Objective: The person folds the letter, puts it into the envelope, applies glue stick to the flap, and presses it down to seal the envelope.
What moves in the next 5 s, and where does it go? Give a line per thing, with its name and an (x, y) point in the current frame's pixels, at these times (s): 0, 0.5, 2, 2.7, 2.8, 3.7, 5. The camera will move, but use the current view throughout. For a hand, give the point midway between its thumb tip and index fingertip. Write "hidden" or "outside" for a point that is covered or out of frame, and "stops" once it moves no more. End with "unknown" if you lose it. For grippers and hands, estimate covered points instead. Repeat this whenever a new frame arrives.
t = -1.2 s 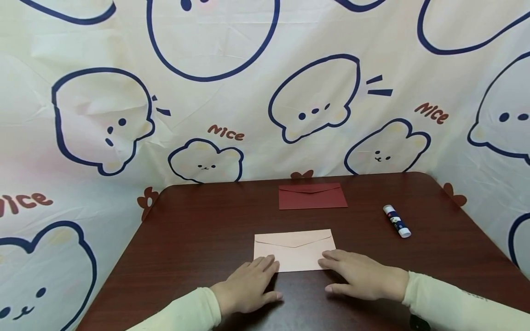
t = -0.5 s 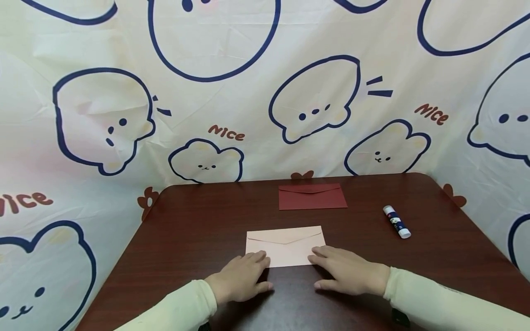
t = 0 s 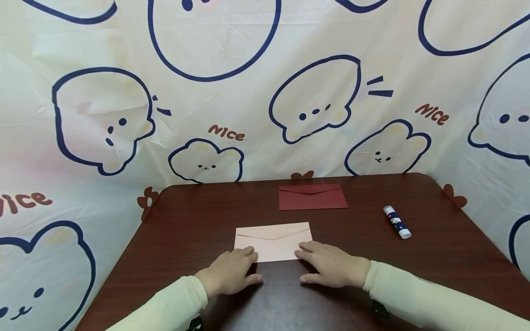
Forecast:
pale pink envelope: (273, 242) (261, 238) (242, 223) (243, 213) (242, 213) (246, 202) (246, 198)
left hand: (254, 268) (242, 263) (223, 248) (226, 233) (225, 232) (231, 219) (231, 216)
right hand: (292, 266) (279, 260) (255, 244) (253, 232) (253, 230) (257, 222) (263, 215)

